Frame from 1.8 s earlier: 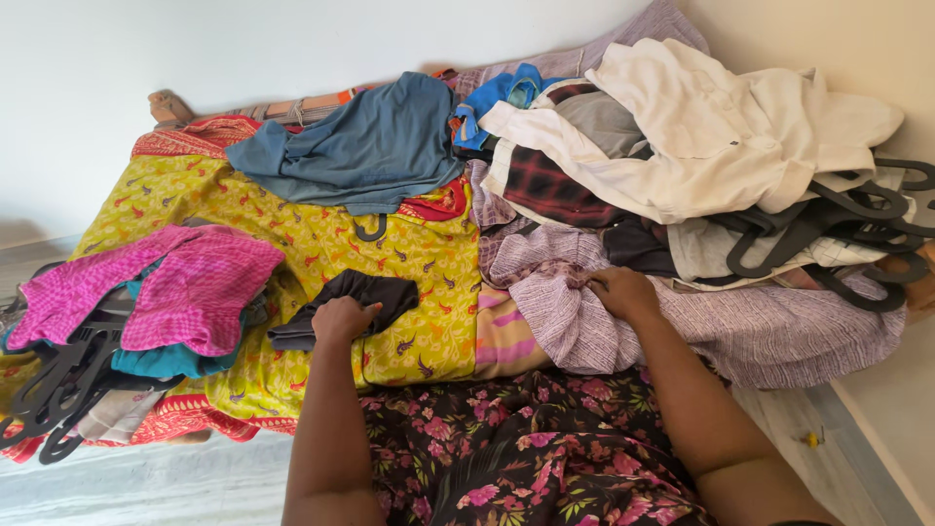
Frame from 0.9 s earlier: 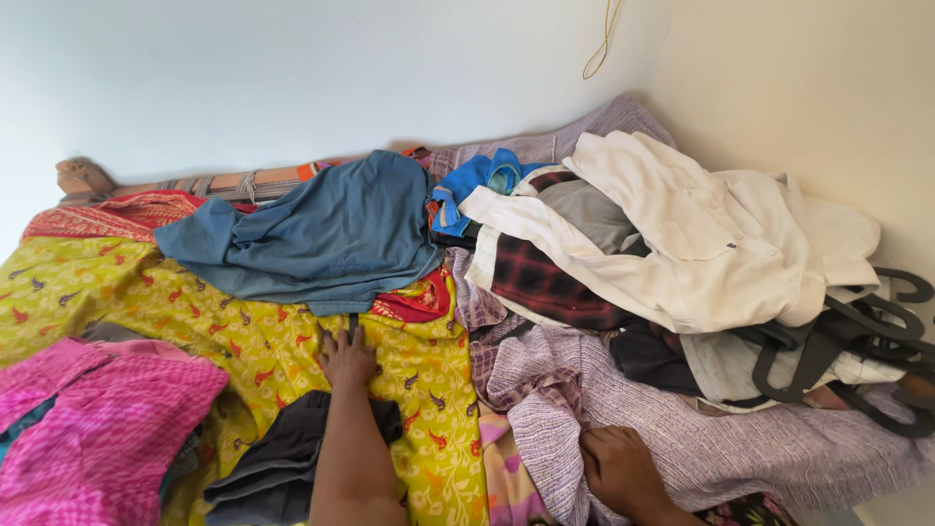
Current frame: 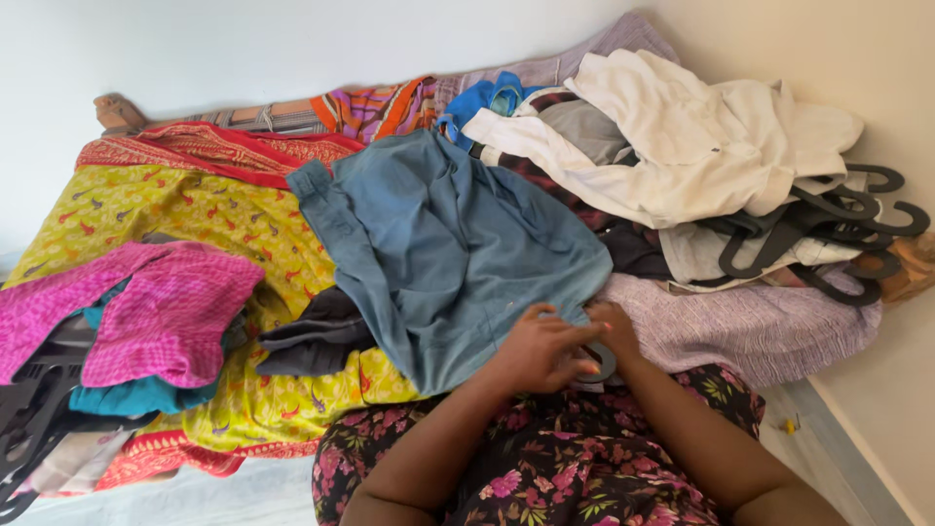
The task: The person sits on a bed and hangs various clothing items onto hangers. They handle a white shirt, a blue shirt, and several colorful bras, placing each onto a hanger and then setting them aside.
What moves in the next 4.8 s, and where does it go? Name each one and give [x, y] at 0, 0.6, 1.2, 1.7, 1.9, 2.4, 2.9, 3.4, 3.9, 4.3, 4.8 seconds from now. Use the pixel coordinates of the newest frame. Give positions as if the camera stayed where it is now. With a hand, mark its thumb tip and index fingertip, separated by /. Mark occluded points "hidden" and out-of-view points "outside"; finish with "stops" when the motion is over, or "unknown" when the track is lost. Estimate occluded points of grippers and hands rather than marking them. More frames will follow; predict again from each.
teal shirt on hanger: [453, 256] [462, 271] [442, 249] [449, 216] [444, 208] [441, 210] [442, 210] [441, 214] [446, 215] [453, 212] [448, 239]
left hand: [586, 360]/[594, 323] [483, 383]/[490, 350] [449, 340]/[453, 334] [491, 323]/[487, 296] [483, 324]/[483, 310] [492, 326]/[481, 309] [490, 328]/[492, 311] [473, 310]/[465, 299] [470, 317]/[444, 300] [483, 321]/[474, 298] [462, 343]/[473, 308]
right hand: [580, 326]/[585, 324] [605, 307]/[599, 303] [549, 270]/[544, 262] [498, 320]/[496, 288] [506, 317]/[497, 295] [496, 311]/[519, 316] [505, 320]/[513, 318] [512, 323]/[519, 322] [508, 303]/[515, 306] [524, 284]/[537, 258] [531, 288]/[536, 274]

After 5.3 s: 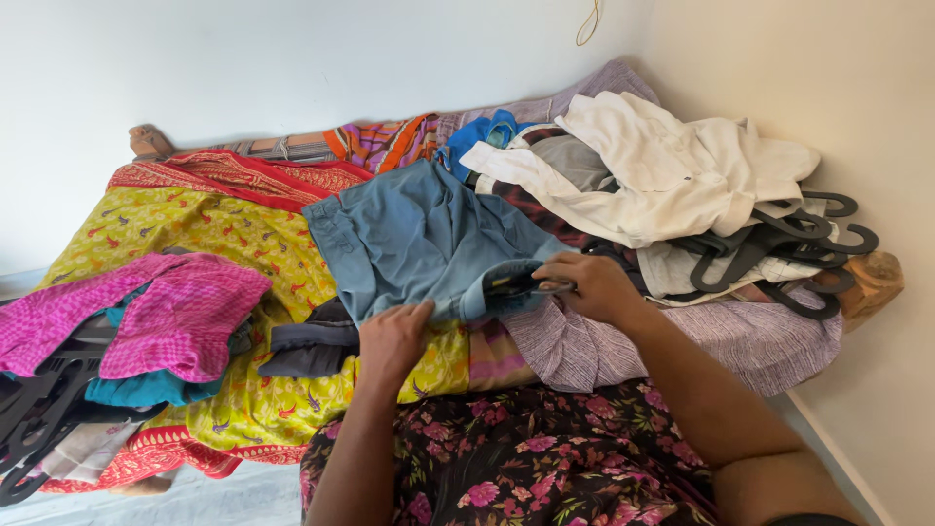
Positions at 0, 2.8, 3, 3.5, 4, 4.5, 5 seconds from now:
teal shirt on hanger: [427, 245] [513, 115] [614, 94] [649, 179] [565, 170] [291, 305] [400, 213]
left hand: [418, 318]/[427, 308] [371, 391]/[358, 383] [372, 401]/[363, 387] [393, 403]/[392, 392] [393, 407]/[392, 398] [397, 403]/[396, 395] [403, 402]/[402, 394]
right hand: [546, 291]/[537, 272] outside [898, 77]/[870, 83] [847, 149]/[831, 155] outside/[632, 13] [341, 289]/[390, 346] outside

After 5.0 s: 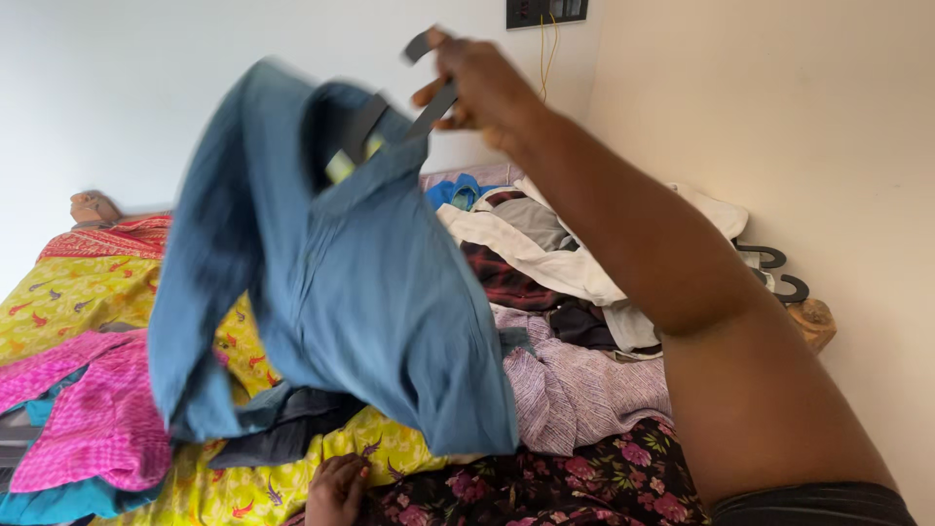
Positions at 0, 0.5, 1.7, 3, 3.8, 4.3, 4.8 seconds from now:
teal shirt on hanger: [358, 278] [568, 201] [598, 243] [606, 236] stops
dark grey shorts: [285, 431] [285, 431] [285, 431] [354, 376] [367, 375] stops
red and black plaid shirt: [504, 278] [504, 278] [504, 278] [504, 278] [551, 227] [483, 249] [510, 245]
white checked shirt: hidden hidden hidden hidden [532, 242] [492, 260] [528, 257]
left hand: [363, 473]/[363, 464] [359, 480]/[359, 470] [310, 463]/[285, 441] [416, 394]/[390, 382] [372, 362]/[369, 368] stops
right hand: [436, 43]/[430, 64] [768, 180]/[735, 188] [534, 270]/[530, 269] [464, 315]/[459, 305] [554, 241]/[555, 226] [487, 278]/[478, 255] [552, 231]/[558, 217]

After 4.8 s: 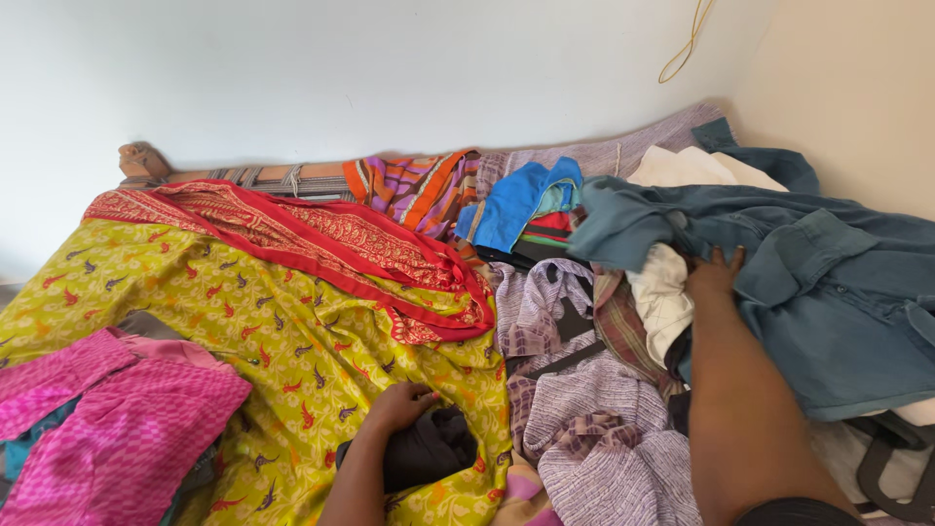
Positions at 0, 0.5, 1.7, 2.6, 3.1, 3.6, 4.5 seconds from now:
dark grey shorts: [421, 447] [421, 451] [423, 456] [413, 468] hidden hidden hidden
bright blue blouse on hanger: [522, 205] [522, 205] [528, 207] [422, 361] [459, 478] [467, 484] [569, 388]
red shorts: [549, 224] [549, 224] [553, 228] [458, 360] outside outside outside
green and orange clothes on hangers: [544, 241] [544, 241] [546, 241] [363, 418] [514, 522] outside [530, 426]
red and black plaid shirt: [648, 289] [693, 294] stops
left hand: [435, 398]/[430, 395] [439, 401]/[433, 398] [441, 406]/[436, 401] [325, 343]/[350, 337] [362, 395]/[364, 386] outside [392, 491]/[401, 498]
right hand: [699, 263]/[711, 245] [495, 308]/[482, 290] [530, 285]/[529, 245] [498, 421]/[459, 373] outside/[468, 517] [603, 495]/[592, 456] [702, 437]/[665, 432]

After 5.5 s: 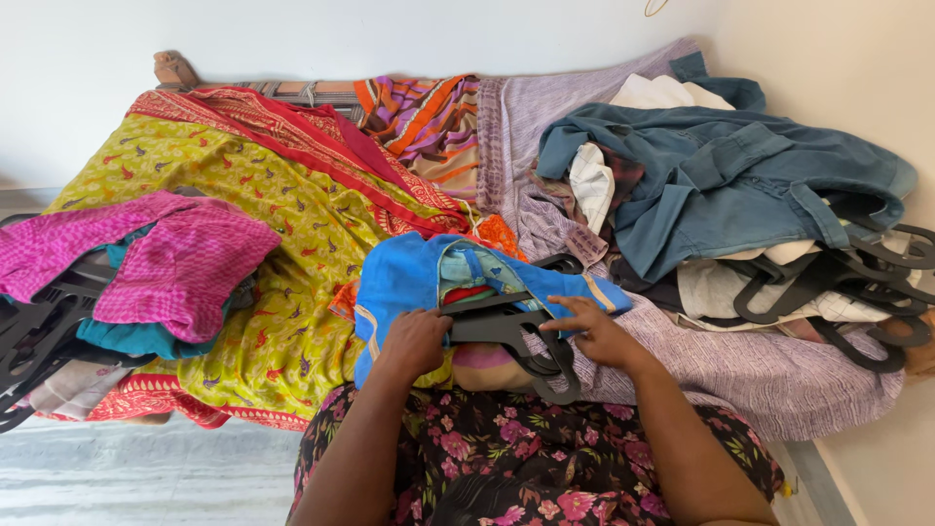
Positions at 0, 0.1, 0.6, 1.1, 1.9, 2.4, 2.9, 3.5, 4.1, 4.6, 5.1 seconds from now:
bright blue blouse on hanger: [453, 289] [451, 290] [481, 278] [501, 234] [673, 261] [660, 257] [676, 248] [664, 250] stops
red shorts: [465, 297] [465, 297] [465, 297] [465, 297] [452, 274] [486, 236] [538, 325] [547, 388] [528, 389] [503, 379] [501, 390]
black plastic hanger: [504, 330] [504, 330] [504, 330] [418, 327] [488, 312] [469, 204] [536, 169] [584, 227] [560, 229] [556, 236] [543, 235]
left hand: [432, 345]/[445, 332] [432, 340]/[443, 327] [431, 326]/[431, 309] [481, 345]/[476, 326] [478, 338]/[459, 308] [434, 290]/[416, 270] [428, 260]/[422, 240] [461, 302]/[464, 274] [452, 314]/[453, 290] [452, 317]/[453, 294] [446, 311]/[446, 287]
right hand: [574, 340]/[544, 330] [570, 350]/[536, 342] [601, 300]/[595, 285] [653, 243]/[650, 232] [780, 288]/[774, 283] [733, 277]/[721, 276] [722, 276]/[733, 305] [560, 324]/[569, 303] [588, 303]/[577, 305] [526, 350]/[544, 292] [526, 341]/[517, 333]

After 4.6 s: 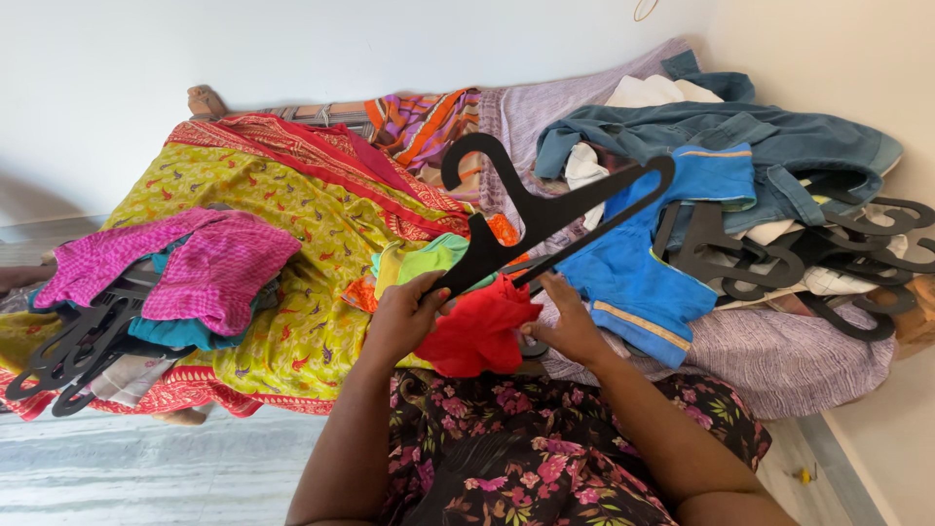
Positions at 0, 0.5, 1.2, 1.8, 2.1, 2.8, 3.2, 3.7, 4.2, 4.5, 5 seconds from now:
red shorts: [479, 329] [482, 341] [485, 359] [494, 336] [497, 348] [476, 344] [296, 200] [212, 233] [438, 316] [448, 305] [435, 311]
black plastic hanger: [538, 219] [527, 220] [541, 298] [572, 278] [568, 283] [522, 258] [235, 121] [134, 229] [508, 268] [509, 278] [505, 285]
left hand: [447, 294]/[448, 275] [443, 290]/[443, 271] [466, 317]/[468, 300] [467, 335]/[460, 291] [465, 346]/[465, 321] [432, 318]/[436, 310] [242, 209]/[241, 206] [195, 247]/[182, 245] [396, 249]/[397, 255] [410, 279]/[392, 259] [479, 341]/[465, 300]
right hand: [521, 329]/[535, 275] [520, 321]/[514, 316] [559, 290]/[574, 280] [615, 275]/[634, 272] [612, 277]/[630, 270] [624, 261]/[635, 249] [593, 278]/[597, 271] [572, 286]/[577, 280] [615, 254]/[593, 245] [561, 301]/[562, 290] [557, 298]/[563, 276]

